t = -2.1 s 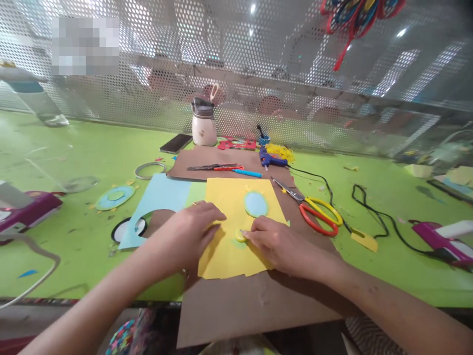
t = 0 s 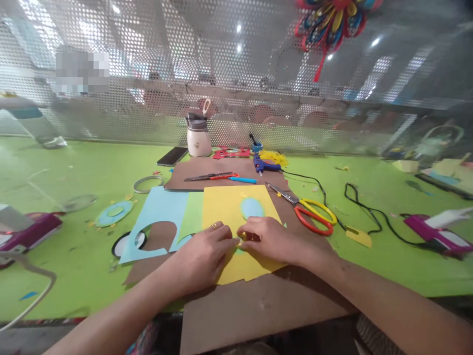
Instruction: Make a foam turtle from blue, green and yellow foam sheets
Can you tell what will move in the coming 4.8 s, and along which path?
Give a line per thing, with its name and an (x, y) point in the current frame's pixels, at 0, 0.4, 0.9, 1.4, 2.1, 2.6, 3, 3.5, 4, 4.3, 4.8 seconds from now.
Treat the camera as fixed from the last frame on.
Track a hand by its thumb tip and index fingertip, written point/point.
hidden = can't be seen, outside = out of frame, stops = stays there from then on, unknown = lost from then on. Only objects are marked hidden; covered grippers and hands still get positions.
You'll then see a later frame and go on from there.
blue pen: (244, 180) (244, 180) (244, 180) (244, 180) (244, 180) (244, 180) (236, 179) (237, 168) (273, 200) (261, 203) (237, 209)
left hand: (228, 251)/(240, 250) (223, 238)/(233, 236) (218, 252)/(223, 267) (223, 247)/(232, 247) (218, 256)/(240, 247) (218, 253)/(238, 246) (225, 254)/(237, 248) (227, 250)/(234, 245) (218, 260)/(238, 248) (213, 266)/(241, 245) (217, 269)/(242, 247)
right hand: (242, 244)/(243, 243) (241, 245)/(239, 240) (242, 246)/(239, 241) (242, 245)/(239, 240) (249, 233)/(243, 222) (284, 182)/(285, 191) (240, 177)/(240, 172) (239, 171)/(238, 168) (274, 207)/(268, 201) (262, 204)/(259, 204) (231, 205)/(237, 213)

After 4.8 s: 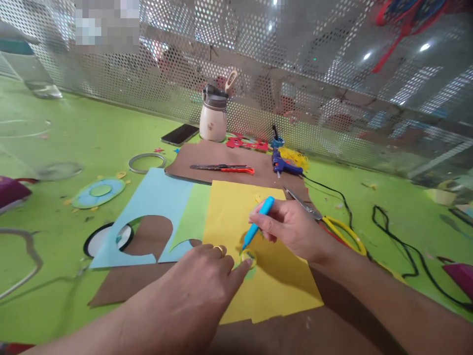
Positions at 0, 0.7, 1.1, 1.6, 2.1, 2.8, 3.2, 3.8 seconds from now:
blue pen: (257, 223) (240, 229) (240, 227) (247, 224) (243, 230) (243, 229) (242, 232) (252, 224)
left hand: (217, 292)/(252, 267) (216, 292)/(241, 284) (219, 294)/(248, 272) (220, 291)/(253, 268) (221, 293)/(240, 284) (223, 291)/(246, 277) (219, 291)/(240, 285) (222, 292)/(252, 270)
right hand: (251, 217)/(254, 225) (228, 228)/(241, 235) (228, 225)/(246, 232) (236, 221)/(250, 229) (233, 231)/(244, 238) (234, 230)/(251, 235) (234, 230)/(248, 238) (243, 221)/(251, 229)

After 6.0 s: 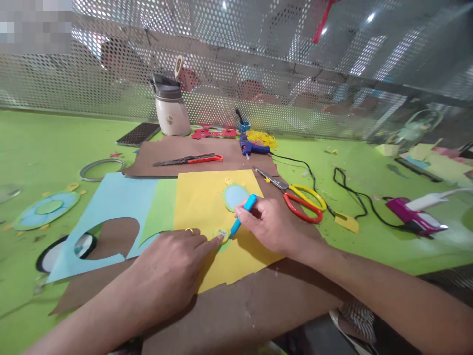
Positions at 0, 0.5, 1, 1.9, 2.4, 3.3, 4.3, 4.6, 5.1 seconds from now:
blue pen: (242, 217) (245, 217) (249, 237) (224, 279) (238, 283) (230, 280) (244, 276) (246, 277) (251, 254)
left hand: (192, 262)/(219, 251) (191, 258)/(223, 243) (199, 245)/(224, 248) (203, 250)/(223, 252) (201, 250)/(225, 251) (203, 249)/(224, 250) (201, 248)/(226, 249) stops
right hand: (238, 211)/(253, 225) (239, 212)/(253, 229) (243, 239)/(240, 244) (222, 285)/(223, 283) (232, 292)/(233, 287) (228, 289)/(227, 284) (246, 286)/(240, 284) (250, 286)/(245, 290) (243, 265)/(235, 260)

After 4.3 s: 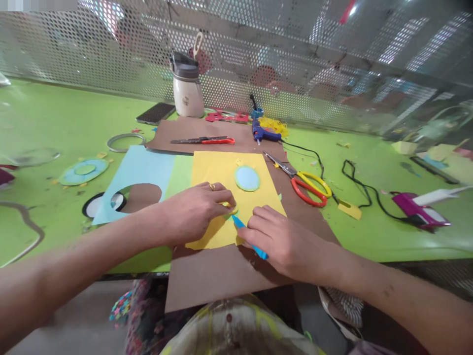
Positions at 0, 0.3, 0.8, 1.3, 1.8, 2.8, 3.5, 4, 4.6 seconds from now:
blue pen: (250, 237) (252, 237) (258, 218) (257, 214) (257, 213) (243, 223) (248, 233) (248, 230) (253, 229)
right hand: (252, 242)/(246, 243) (255, 243)/(250, 248) (251, 226)/(243, 222) (251, 219)/(245, 220) (253, 216)/(246, 215) (241, 227)/(233, 222) (243, 233)/(234, 227) (244, 231)/(234, 226) (254, 232)/(243, 228)

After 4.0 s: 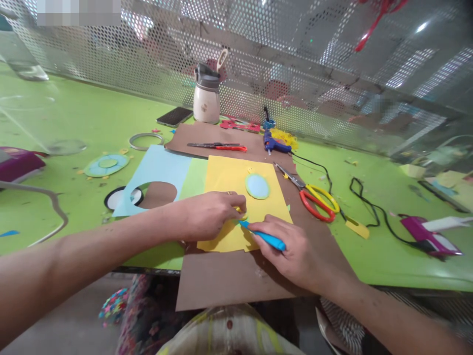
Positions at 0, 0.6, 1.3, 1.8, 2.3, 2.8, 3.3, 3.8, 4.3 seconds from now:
small round yellow cap: (239, 211) (238, 210) (237, 194) (208, 174) (197, 172) (197, 170) (198, 171) (201, 176) (198, 176)
blue pen: (263, 236) (268, 235) (293, 210) (276, 162) (266, 165) stops
left hand: (224, 217)/(241, 225) (222, 219)/(240, 227) (240, 196)/(242, 190) (217, 178)/(220, 170) (201, 171)/(210, 160) (190, 166)/(207, 150) (199, 171)/(214, 156) (202, 176)/(217, 164) (203, 172)/(219, 164)
right hand: (256, 237)/(247, 231) (267, 238)/(257, 233) (291, 215)/(279, 203) (275, 180)/(270, 170) (264, 169)/(258, 162) (237, 229)/(239, 216) (250, 224)/(240, 218) (245, 229)/(233, 211) (252, 212)/(233, 202)

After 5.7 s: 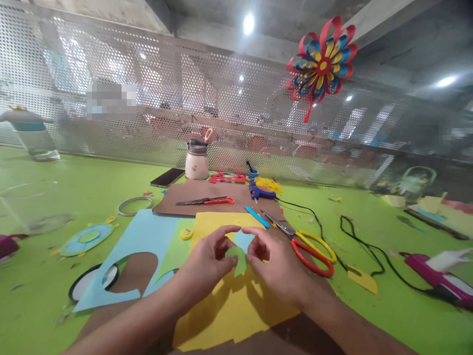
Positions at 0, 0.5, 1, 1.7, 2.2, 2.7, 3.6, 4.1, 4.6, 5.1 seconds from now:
small green foam circle: (236, 260) (232, 256) (234, 245) (225, 234) (221, 230) (221, 227) (226, 224) (226, 228) stops
scissors with red and yellow handles: (295, 239) (295, 239) (295, 239) (295, 239) (292, 236) (285, 240) (255, 255) (252, 255) (252, 259) (251, 260)
left hand: (240, 257)/(242, 231) (239, 251)/(238, 227) (243, 247)/(237, 235) (227, 231)/(223, 235) (225, 230)/(214, 231) (220, 223)/(215, 227) (227, 218)/(220, 229) (226, 222)/(219, 233) (225, 223)/(214, 235) (224, 225)/(212, 235)
right hand: (248, 256)/(241, 234) (241, 257)/(242, 230) (244, 249)/(246, 226) (279, 230)/(272, 227) (315, 259)/(293, 229) unknown

